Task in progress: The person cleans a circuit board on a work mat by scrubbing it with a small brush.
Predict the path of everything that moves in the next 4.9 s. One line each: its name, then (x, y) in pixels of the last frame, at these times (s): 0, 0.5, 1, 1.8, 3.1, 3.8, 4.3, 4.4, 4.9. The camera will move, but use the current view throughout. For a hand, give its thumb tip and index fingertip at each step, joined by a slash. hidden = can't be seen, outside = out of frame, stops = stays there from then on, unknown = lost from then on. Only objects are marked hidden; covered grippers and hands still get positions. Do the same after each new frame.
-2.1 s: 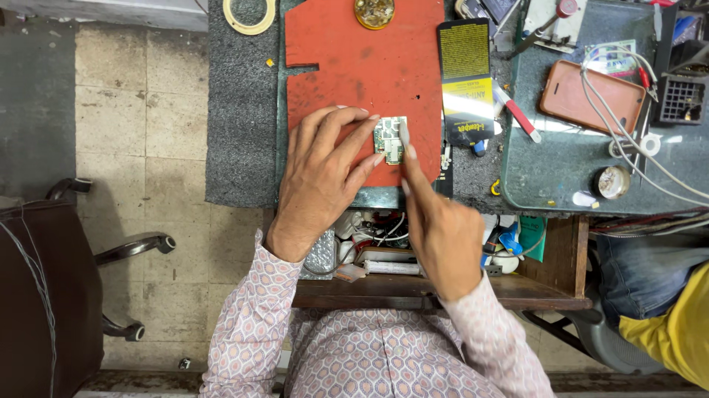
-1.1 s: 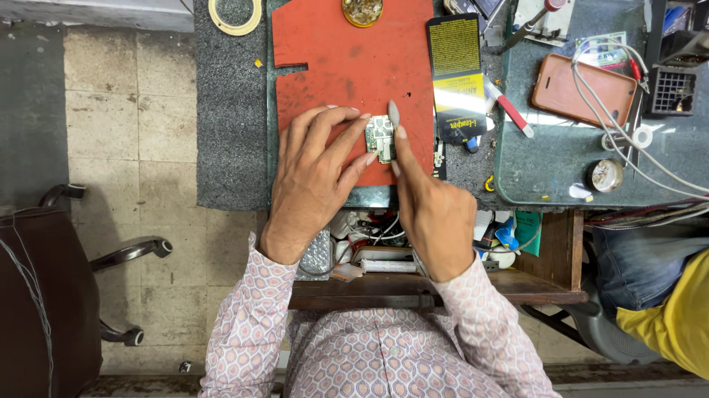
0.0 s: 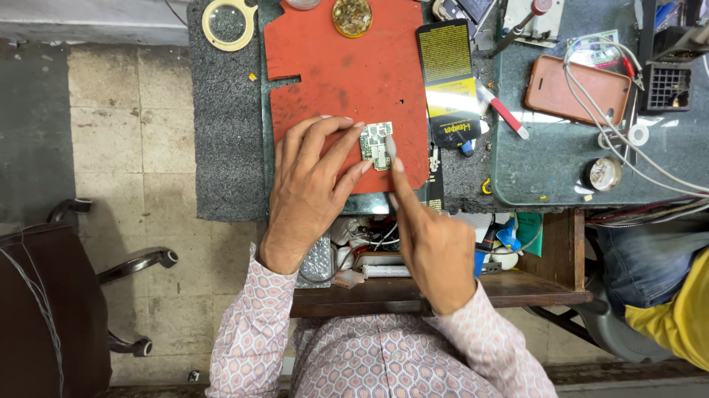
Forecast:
small grey brush: (392, 150) (393, 158) (395, 161) (395, 152) (396, 146) (395, 139) (395, 132) (396, 145) (397, 155)
right hand: (396, 204)/(398, 159) (398, 211)/(400, 165) (401, 214)/(400, 171) (397, 205)/(399, 160) (396, 199)/(403, 155) (397, 196)/(401, 149) (396, 189)/(403, 148) (396, 198)/(402, 155) (397, 208)/(403, 164)

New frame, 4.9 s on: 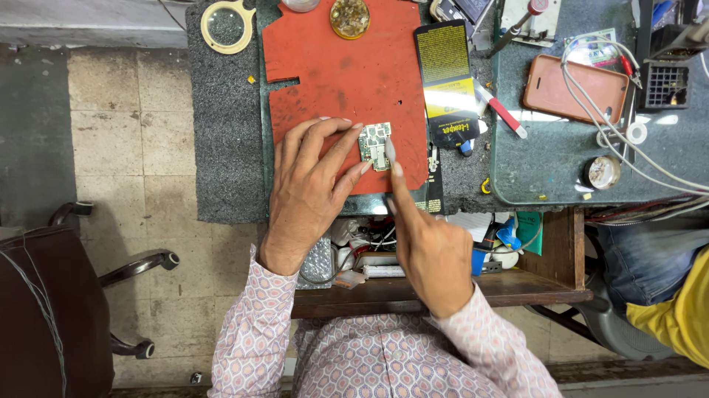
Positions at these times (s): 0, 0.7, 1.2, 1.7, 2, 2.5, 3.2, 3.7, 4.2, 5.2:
small grey brush: (391, 155) (389, 131) (388, 128) (388, 137) (388, 135) (388, 128) (391, 158) (389, 150) (387, 140) (386, 128)
right hand: (393, 208)/(397, 164) (390, 188)/(395, 144) (394, 186)/(397, 141) (391, 190)/(395, 146) (393, 194)/(395, 147) (391, 186)/(393, 143) (398, 215)/(397, 167) (397, 208)/(396, 159) (394, 198)/(393, 151) (392, 184)/(394, 143)

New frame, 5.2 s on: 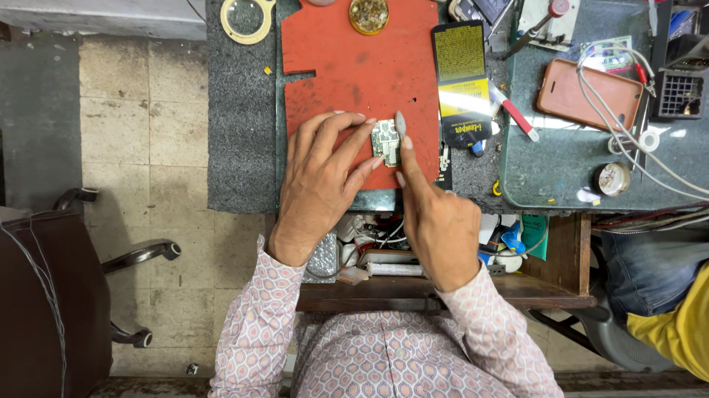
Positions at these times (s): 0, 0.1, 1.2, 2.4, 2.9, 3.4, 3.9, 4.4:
small grey brush: (401, 128) (402, 154) (402, 140) (404, 155) (405, 150) (403, 145) (402, 138) (403, 133)
right hand: (404, 185)/(408, 144) (403, 205)/(407, 159) (407, 198)/(409, 150) (405, 205)/(410, 161) (408, 206)/(411, 158) (405, 199)/(408, 153) (401, 191)/(407, 145) (404, 191)/(410, 145)

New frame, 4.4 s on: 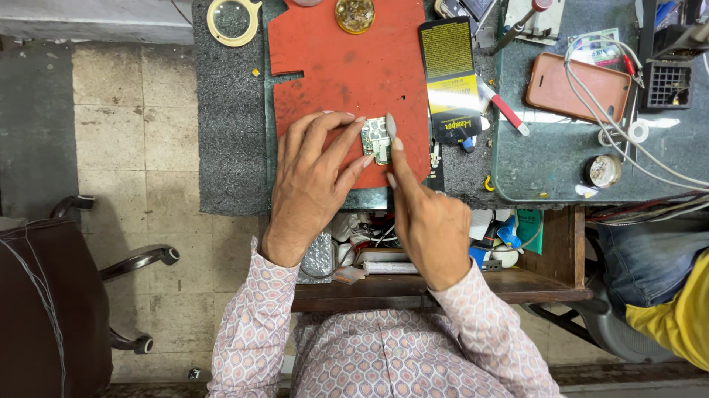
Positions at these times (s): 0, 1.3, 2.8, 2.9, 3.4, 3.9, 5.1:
small grey brush: (392, 130) (396, 155) (394, 143) (393, 129) (392, 130) (391, 132) (395, 148)
right hand: (395, 189)/(399, 142) (401, 214)/(401, 166) (395, 198)/(400, 153) (392, 186)/(397, 144) (393, 186)/(398, 142) (390, 184)/(398, 144) (397, 201)/(402, 158)

